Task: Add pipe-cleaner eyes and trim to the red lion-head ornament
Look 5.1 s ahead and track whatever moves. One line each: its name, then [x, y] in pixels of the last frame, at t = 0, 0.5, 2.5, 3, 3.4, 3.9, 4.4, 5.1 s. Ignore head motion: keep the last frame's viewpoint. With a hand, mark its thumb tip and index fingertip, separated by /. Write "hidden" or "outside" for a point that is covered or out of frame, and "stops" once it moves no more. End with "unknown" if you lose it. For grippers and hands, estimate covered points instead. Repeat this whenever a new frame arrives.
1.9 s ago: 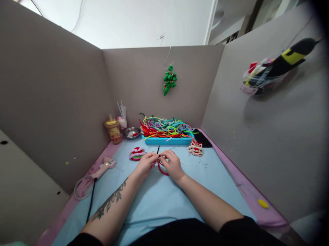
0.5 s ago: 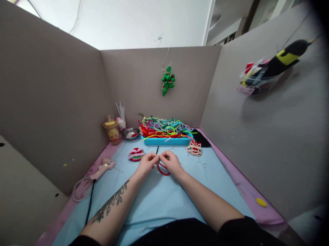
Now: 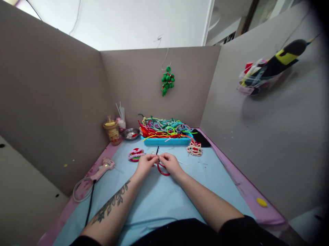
blue pipe cleaner: hidden hidden hidden hidden hidden hidden [136, 108] [134, 155]
small coiled black pipe cleaner piece: [158, 158] [158, 159] [150, 154] [149, 155] [150, 155] [150, 155] [149, 153] hidden
left hand: [159, 158]/[159, 158] [159, 157]/[158, 160] [150, 150]/[149, 152] [149, 149]/[150, 153] [149, 150]/[150, 153] [150, 150]/[150, 154] [148, 149]/[149, 153] [154, 153]/[156, 152]

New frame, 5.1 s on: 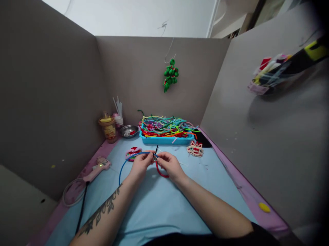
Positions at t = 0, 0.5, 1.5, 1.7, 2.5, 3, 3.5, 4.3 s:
blue pipe cleaner: [132, 156] [132, 155] [131, 157] [137, 150] [124, 178] [126, 173] [148, 151] [128, 178]
small coiled black pipe cleaner piece: hidden hidden hidden hidden hidden hidden [172, 146] [165, 156]
left hand: [154, 155]/[155, 154] [158, 158]/[157, 156] [161, 162]/[157, 153] [162, 166]/[161, 166] [156, 162]/[157, 165] [154, 160]/[157, 158] [147, 157]/[150, 147] [154, 158]/[156, 157]
right hand: [158, 160]/[157, 158] [159, 160]/[159, 159] [162, 159]/[159, 159] [164, 158]/[162, 159] [160, 163]/[158, 161] [160, 163]/[160, 161] [172, 149]/[173, 147] [164, 158]/[165, 156]

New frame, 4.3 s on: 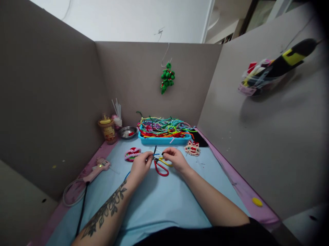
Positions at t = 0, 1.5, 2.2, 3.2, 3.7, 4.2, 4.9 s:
blue pipe cleaner: [127, 176] [130, 175] [157, 159] [158, 161] [158, 161] [144, 193] [154, 195]
small coiled black pipe cleaner piece: [163, 154] [158, 158] stops
left hand: [152, 157]/[155, 155] [156, 158]/[157, 160] [158, 158]/[158, 159] [157, 162]/[159, 163] [157, 160]/[159, 161] [158, 159]/[159, 159] [156, 159]/[156, 162]
right hand: [162, 156]/[163, 154] [159, 159]/[159, 159] [160, 156]/[162, 158] [160, 160]/[160, 162] [161, 159]/[160, 161] [161, 157]/[163, 158] [159, 157]/[159, 158]

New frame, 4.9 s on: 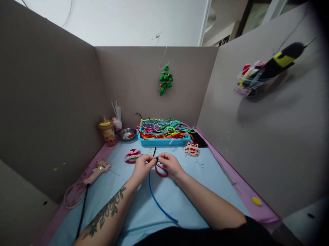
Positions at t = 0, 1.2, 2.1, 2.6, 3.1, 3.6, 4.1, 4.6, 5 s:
blue pipe cleaner: [153, 196] [159, 194] [159, 191] [160, 190] [160, 191] [159, 189] [155, 190] [162, 188] [169, 193]

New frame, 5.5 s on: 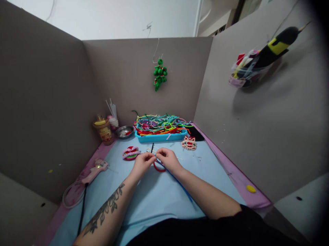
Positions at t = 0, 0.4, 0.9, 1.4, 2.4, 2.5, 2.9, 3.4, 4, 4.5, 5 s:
blue pipe cleaner: [180, 184] [176, 180] [174, 183] [179, 178] [177, 181] [177, 180] [173, 181] [174, 181] [172, 182] [167, 185] [168, 188]
right hand: [157, 155]/[157, 156] [156, 154]/[156, 154] [157, 155]/[153, 154] [157, 156]/[154, 156] [158, 156]/[155, 155] [157, 156]/[154, 155] [159, 152]/[158, 149] [157, 154]/[159, 157] [157, 152]/[159, 155] [156, 153]/[157, 155] [156, 154]/[160, 159]

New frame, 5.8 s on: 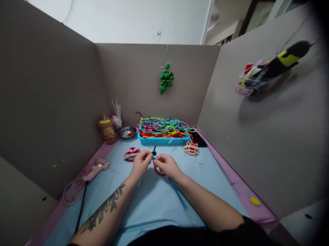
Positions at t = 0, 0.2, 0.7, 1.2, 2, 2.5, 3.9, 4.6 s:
blue pipe cleaner: [172, 182] [174, 180] [180, 177] [178, 180] [159, 148] [164, 139] [165, 142] [136, 127]
small coiled black pipe cleaner piece: [154, 153] [155, 155] [156, 156] [158, 158] [146, 149] [155, 155] [156, 157] [141, 148]
left hand: [152, 154]/[152, 157] [153, 155]/[153, 158] [155, 156]/[154, 160] [156, 158]/[157, 162] [147, 150]/[146, 155] [155, 156]/[155, 160] [157, 158]/[153, 163] [144, 149]/[142, 154]
right hand: [154, 161]/[156, 163] [156, 160]/[159, 162] [159, 160]/[161, 161] [157, 161]/[161, 162] [166, 146]/[163, 148] [156, 154]/[159, 158] [159, 155]/[161, 159] [161, 171]/[164, 164]

